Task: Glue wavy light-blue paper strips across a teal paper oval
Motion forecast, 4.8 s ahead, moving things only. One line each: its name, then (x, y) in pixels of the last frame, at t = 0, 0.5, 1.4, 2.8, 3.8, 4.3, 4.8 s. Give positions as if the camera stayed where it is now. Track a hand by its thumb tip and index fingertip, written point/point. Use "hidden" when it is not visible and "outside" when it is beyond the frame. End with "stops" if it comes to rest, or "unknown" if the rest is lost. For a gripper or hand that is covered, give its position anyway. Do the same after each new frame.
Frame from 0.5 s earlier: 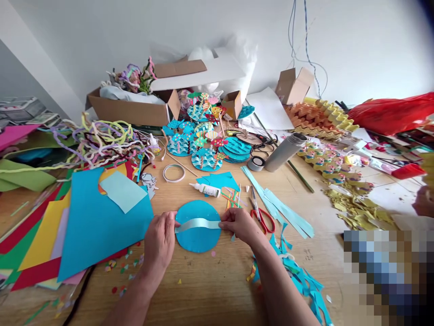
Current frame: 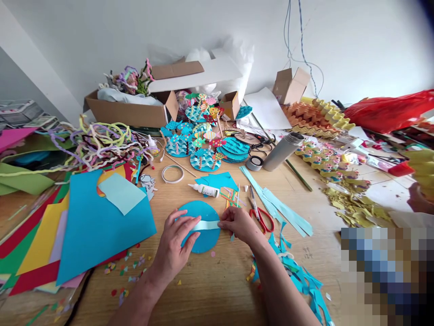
right hand: (220, 225)/(224, 221) (220, 224)/(223, 220) (220, 221)/(222, 217) (222, 220)/(219, 220) (229, 222)/(218, 222) (231, 233)/(216, 219) (228, 228)/(216, 223)

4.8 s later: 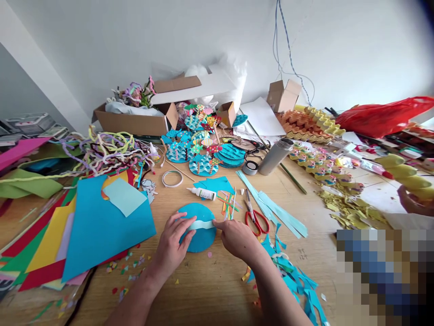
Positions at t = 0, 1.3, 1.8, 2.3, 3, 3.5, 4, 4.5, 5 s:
left hand: (192, 230)/(198, 218) (163, 247)/(174, 228) (164, 246)/(174, 227) (166, 245)/(175, 225) (165, 244)/(174, 225) (170, 250)/(185, 229) (172, 251)/(189, 229) (172, 250)/(190, 228) (179, 252)/(198, 232)
right hand: (224, 229)/(213, 225) (223, 226)/(213, 217) (222, 229)/(211, 224) (219, 229)/(210, 225) (222, 228)/(213, 221) (201, 235)/(206, 217) (209, 226)/(209, 210) stops

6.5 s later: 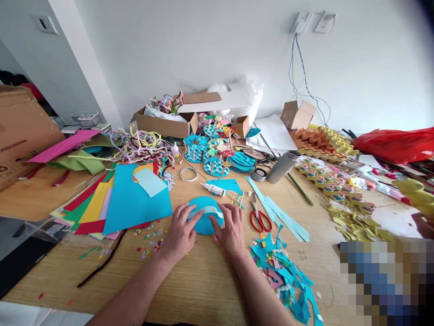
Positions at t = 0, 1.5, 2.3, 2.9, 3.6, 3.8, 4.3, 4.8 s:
left hand: (188, 226)/(205, 211) (182, 219)/(193, 201) (183, 219)/(195, 203) (183, 222)/(198, 210) (182, 218)/(195, 204) (182, 218)/(195, 204) (183, 219)/(195, 205) (187, 222)/(201, 210)
right hand: (213, 216)/(217, 204) (202, 226)/(207, 213) stops

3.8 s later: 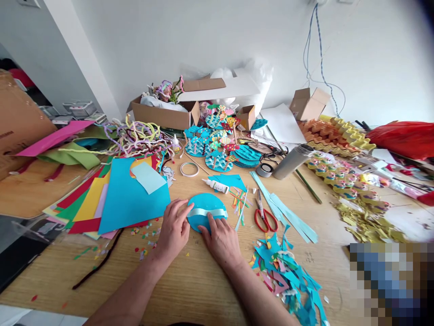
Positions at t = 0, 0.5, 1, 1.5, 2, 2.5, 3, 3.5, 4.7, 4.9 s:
left hand: (182, 218)/(196, 204) (183, 218)/(196, 204) (187, 222)/(202, 209) (185, 221)/(200, 208) (184, 221)/(199, 208) (184, 220)/(198, 207) (197, 230)/(203, 219) (200, 232)/(205, 223) stops

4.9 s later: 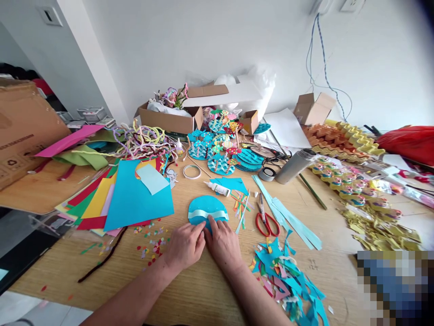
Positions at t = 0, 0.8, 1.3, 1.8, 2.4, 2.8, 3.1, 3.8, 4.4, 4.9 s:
right hand: (205, 228)/(209, 216) (215, 229)/(210, 216) (215, 232)/(210, 216) (215, 233)/(210, 217) (217, 228)/(210, 217) (218, 229)/(209, 215) (216, 231)/(210, 215) (217, 228)/(210, 214) (215, 230)/(209, 216) (237, 215)/(238, 199)

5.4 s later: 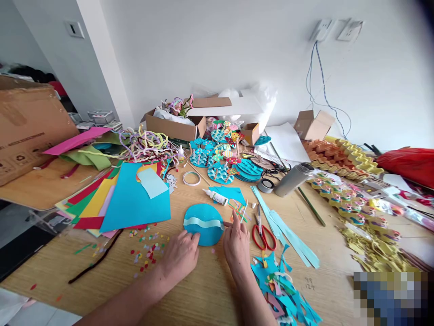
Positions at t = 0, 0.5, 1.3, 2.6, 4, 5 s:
left hand: (193, 245)/(199, 241) (206, 252)/(209, 242) (208, 253)/(207, 244) (206, 251)/(208, 244) (203, 252)/(212, 227) (203, 250)/(210, 229)
right hand: (231, 228)/(233, 211) (231, 228)/(232, 211) (227, 234)/(219, 225) (221, 238)/(214, 226) (221, 240)/(214, 229) (223, 235)/(219, 224)

